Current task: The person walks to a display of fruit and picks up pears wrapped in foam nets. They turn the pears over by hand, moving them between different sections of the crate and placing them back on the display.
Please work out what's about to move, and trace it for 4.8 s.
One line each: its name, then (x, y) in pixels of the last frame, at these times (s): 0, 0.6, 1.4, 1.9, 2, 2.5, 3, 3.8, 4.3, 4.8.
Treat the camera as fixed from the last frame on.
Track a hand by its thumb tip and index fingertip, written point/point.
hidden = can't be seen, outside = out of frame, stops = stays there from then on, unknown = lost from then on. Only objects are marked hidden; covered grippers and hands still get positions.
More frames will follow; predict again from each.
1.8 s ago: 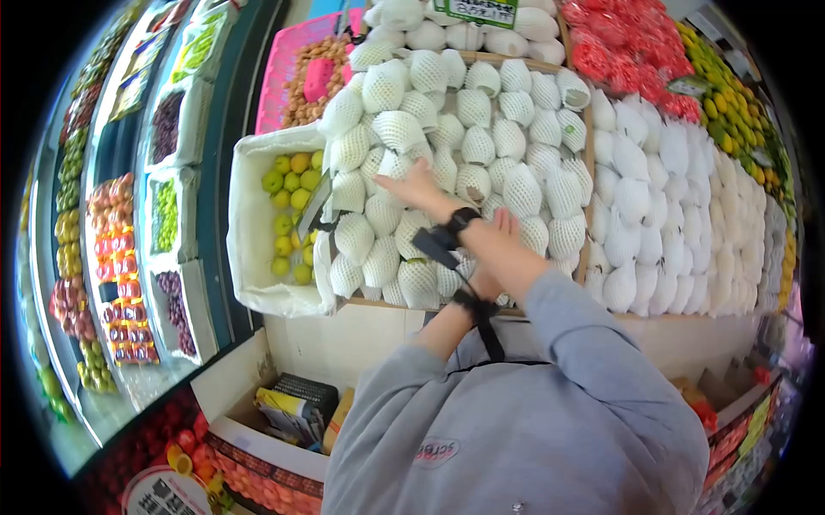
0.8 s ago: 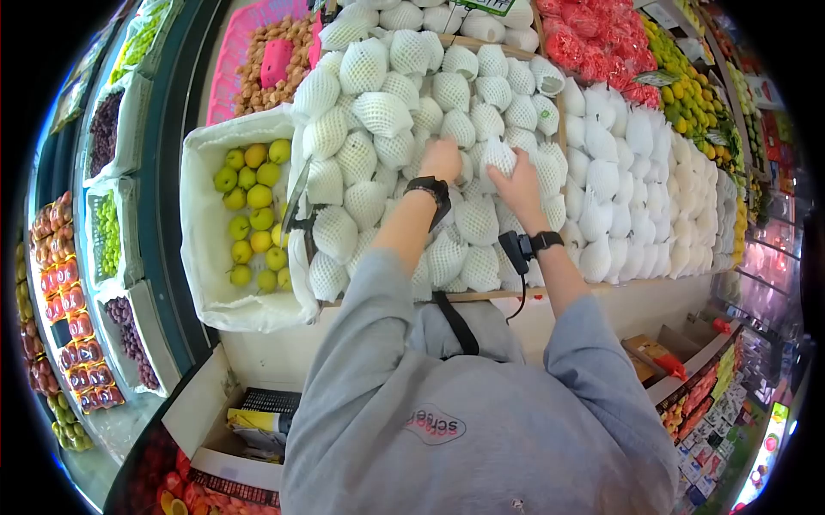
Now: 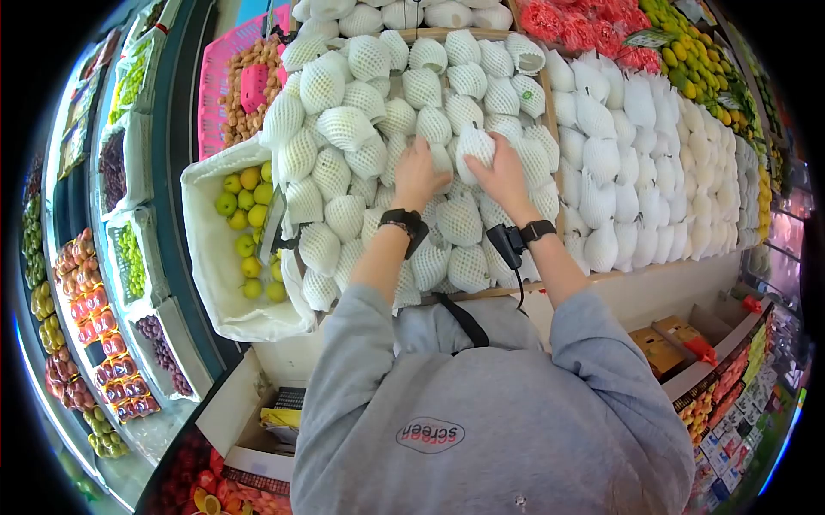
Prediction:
pear in white foam net: (474, 152) (446, 168) stops
pear in white foam net: (346, 127) (346, 127) (357, 111) (403, 187) (400, 195) stops
pear in white foam net: (320, 247) (320, 247) (321, 239) (322, 254) (321, 265) (443, 245) (459, 220) stops
pear in white foam net: (322, 81) (322, 81) (322, 81) (322, 81) (322, 81) (322, 81) (322, 81) (329, 69) (487, 103) (488, 111)
left hand: (448, 176)/(427, 151) (393, 233)/(385, 221) (332, 243)/(297, 239) (300, 263)/(300, 249) (290, 277)/(314, 255) (411, 263)/(407, 242) (332, 228)/(305, 217) (345, 90)/(314, 66) (466, 123)/(447, 97) (384, 105)/(350, 87)
right hand: (466, 159)/(491, 135) (439, 180)/(464, 155) (344, 130)/(360, 94) (395, 199)/(412, 165) (399, 195)/(415, 159) (437, 255)/(436, 236) (514, 109)/(540, 99) (494, 111)/(512, 81) (493, 109)/(501, 98) (481, 130)/(500, 104)

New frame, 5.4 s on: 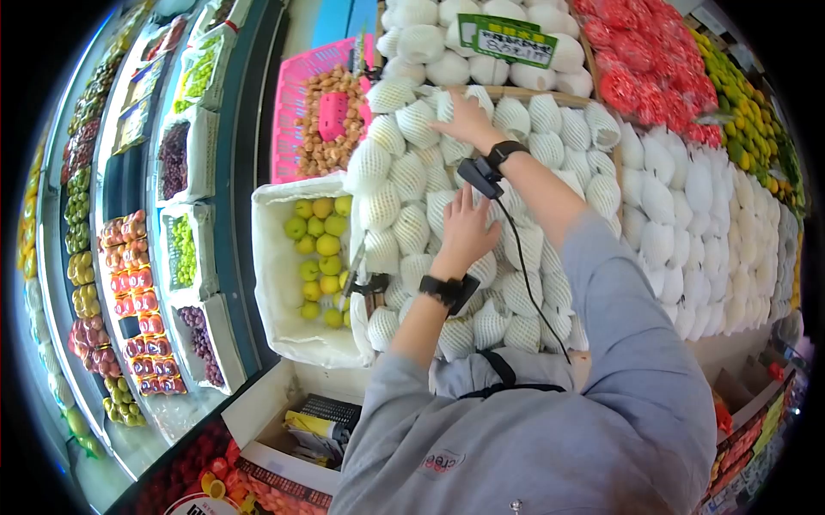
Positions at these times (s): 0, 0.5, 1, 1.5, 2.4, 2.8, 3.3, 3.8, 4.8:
pear in white foam net: (476, 262) (476, 262) (476, 262) (476, 262) (476, 262) (477, 254) (454, 250) stops
pear in white foam net: (472, 179) (488, 199) stops
pear in white foam net: (367, 166) (372, 158) (458, 158) (447, 165) (447, 165) (447, 165) (447, 165) (447, 165) hidden
pear in white foam net: hidden hidden hidden hidden (568, 335) (562, 312) (559, 290) stops
left hand: (491, 220)/(483, 193) (392, 171)/(359, 149) (469, 155)/(434, 148) (443, 125)/(404, 112) (526, 350)/(508, 317) (496, 270)/(466, 239) (464, 268)/(446, 238) (412, 214)/(393, 192) (495, 316)/(477, 287)
right hand: (435, 128)/(451, 89) (527, 190)/(545, 151) (523, 212)/(537, 176) (520, 211)/(535, 174) (578, 341)/(569, 331) (572, 327)/(565, 311) (475, 266)/(498, 240) (471, 265)/(486, 231) (506, 233)/(518, 188)

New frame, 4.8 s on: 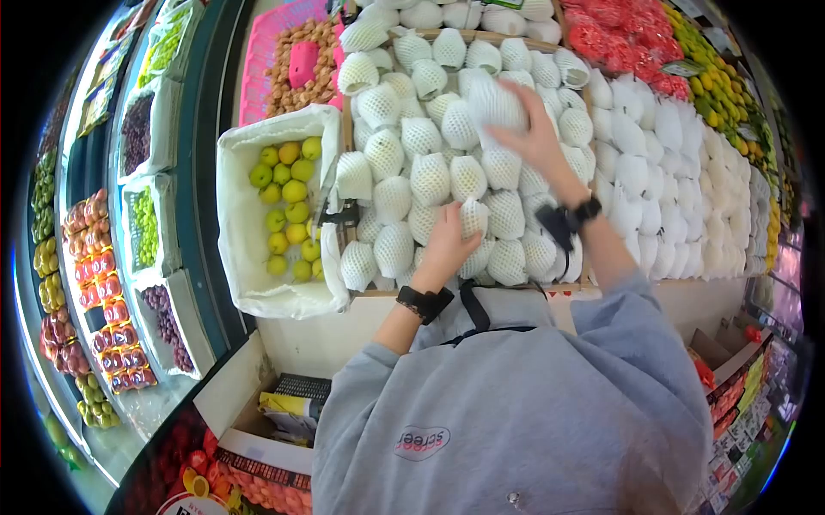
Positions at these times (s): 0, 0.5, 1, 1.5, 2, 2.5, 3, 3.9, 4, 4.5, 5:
green pear in white foam net and tissue: (496, 108) (582, 252) (614, 231) (593, 244) (596, 231) (591, 239) (573, 246) (460, 279) (440, 273) stops
left hand: (480, 233)/(458, 203) (477, 222)/(468, 205) (481, 222)/(459, 205) (488, 271)/(473, 246) (487, 270)/(470, 248) (485, 276)/(467, 248) (471, 282)/(454, 254) (412, 251)/(391, 236) (408, 249)/(390, 236) (393, 264)/(381, 242) (373, 280)/(361, 245)
right hand: (491, 129)/(500, 86) (550, 277)/(589, 267) (634, 252)/(610, 213) (596, 247)/(603, 224) (599, 237)/(604, 210) (592, 244)/(594, 216) (573, 252)/(576, 221) (471, 281)/(453, 263) (450, 270)/(433, 259) (454, 265)/(438, 253) (449, 272)/(445, 249)

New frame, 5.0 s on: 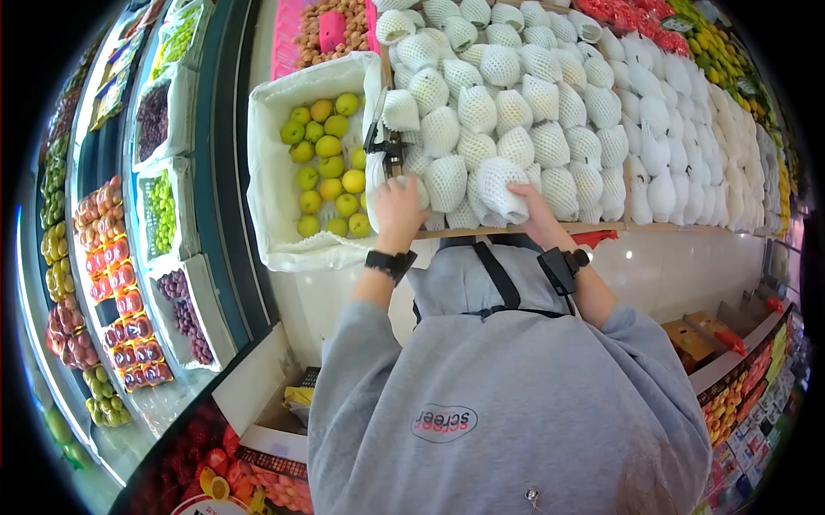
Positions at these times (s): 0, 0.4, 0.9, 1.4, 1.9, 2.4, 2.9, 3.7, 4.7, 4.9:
green pear in white foam net and tissue: (501, 188) (537, 180) (569, 193) (589, 200) (598, 179) (608, 183) (608, 174) (603, 163) (585, 23) (500, 6)
pear in white foam net: (405, 194) (441, 183) (451, 167) stops
left hand: (425, 214)/(411, 174) (447, 198)/(425, 159) (445, 116)/(431, 96) (416, 113)/(406, 91) (470, 104)/(446, 72) (416, 28)/(378, 11) (426, 13)/(400, 0) (493, 18)/outside outside outside
right hand: (512, 186)/(501, 171) (557, 177)/(525, 169) (582, 197)/(566, 180) (601, 205)/(595, 182) (609, 183)/(602, 161) (616, 192)/(614, 169) (616, 179)/(616, 161) (612, 166)/(609, 151) (594, 24)/(587, 10) (504, 1)/(498, 4)

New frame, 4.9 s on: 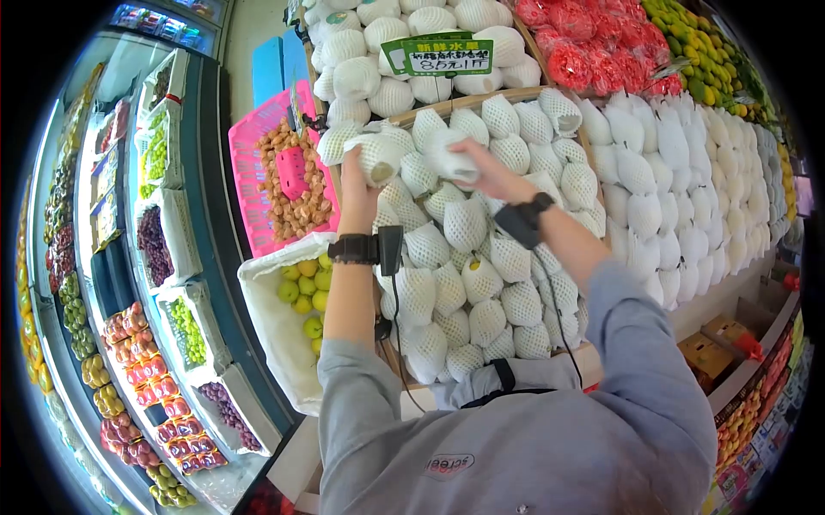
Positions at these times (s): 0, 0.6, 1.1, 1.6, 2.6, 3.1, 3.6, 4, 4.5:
green pear in white foam net and tissue: (451, 154) (480, 144) (480, 145) (478, 145) (592, 249) (594, 288) (582, 284) stops
pear in white foam net: (375, 157) (448, 155) (452, 162) (452, 167) hidden hidden hidden hidden hidden
pear in white foam net: (338, 142) (338, 142) (338, 142) (338, 142) (433, 274) (459, 341) (540, 293) (543, 284) (543, 284)
left hand: (356, 148)/(366, 143) (467, 163)/(433, 146) (467, 177)/(440, 152) (425, 143)/(411, 127) (443, 278)/(411, 253) (468, 347)/(445, 324) (558, 301)/(526, 281) (508, 329)/(478, 314) (524, 322)/(500, 300)
right hand: (454, 149)/(449, 146) (494, 135)/(481, 135) (491, 138)/(487, 139) (486, 140)/(484, 134) (599, 255)/(601, 220) (589, 290)/(603, 258) (579, 293)/(601, 263) (602, 315)/(617, 290) (584, 315)/(592, 290)

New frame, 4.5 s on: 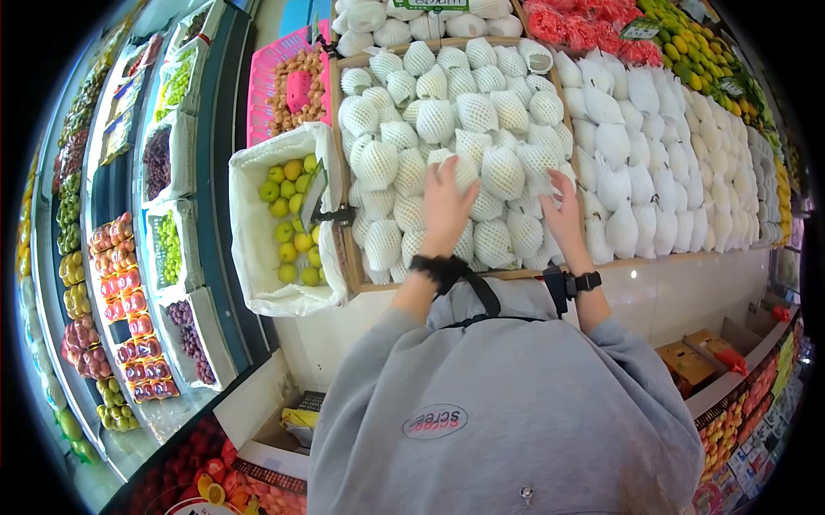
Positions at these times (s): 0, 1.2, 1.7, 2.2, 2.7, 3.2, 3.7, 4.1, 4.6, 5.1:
pear in white foam net: hidden (429, 187) (425, 195) (425, 195) (424, 193) (424, 192) (424, 188) (386, 100) (392, 94) (394, 90)
pear in white foam net: hidden (536, 165) (536, 165) (536, 165) (536, 165) (536, 165) (535, 161) (533, 161) (484, 75) (438, 90)
left hand: (477, 185)/(453, 156) (445, 205)/(432, 174) (375, 114)/(350, 99) (374, 126)/(359, 104) (422, 172)/(403, 167) (446, 199)/(421, 160) (442, 200)/(421, 163) (404, 100)/(369, 91) (408, 97)/(383, 88) (408, 95)/(383, 77)
right hand: (542, 196)/(550, 172) (530, 180)/(555, 159) (519, 127)/(538, 105) (531, 61)/(545, 48) (522, 61)/(533, 45) (537, 117)/(544, 97) (530, 167)/(553, 149) (524, 164)/(548, 145) (477, 68)/(501, 52) (431, 96)/(451, 69)

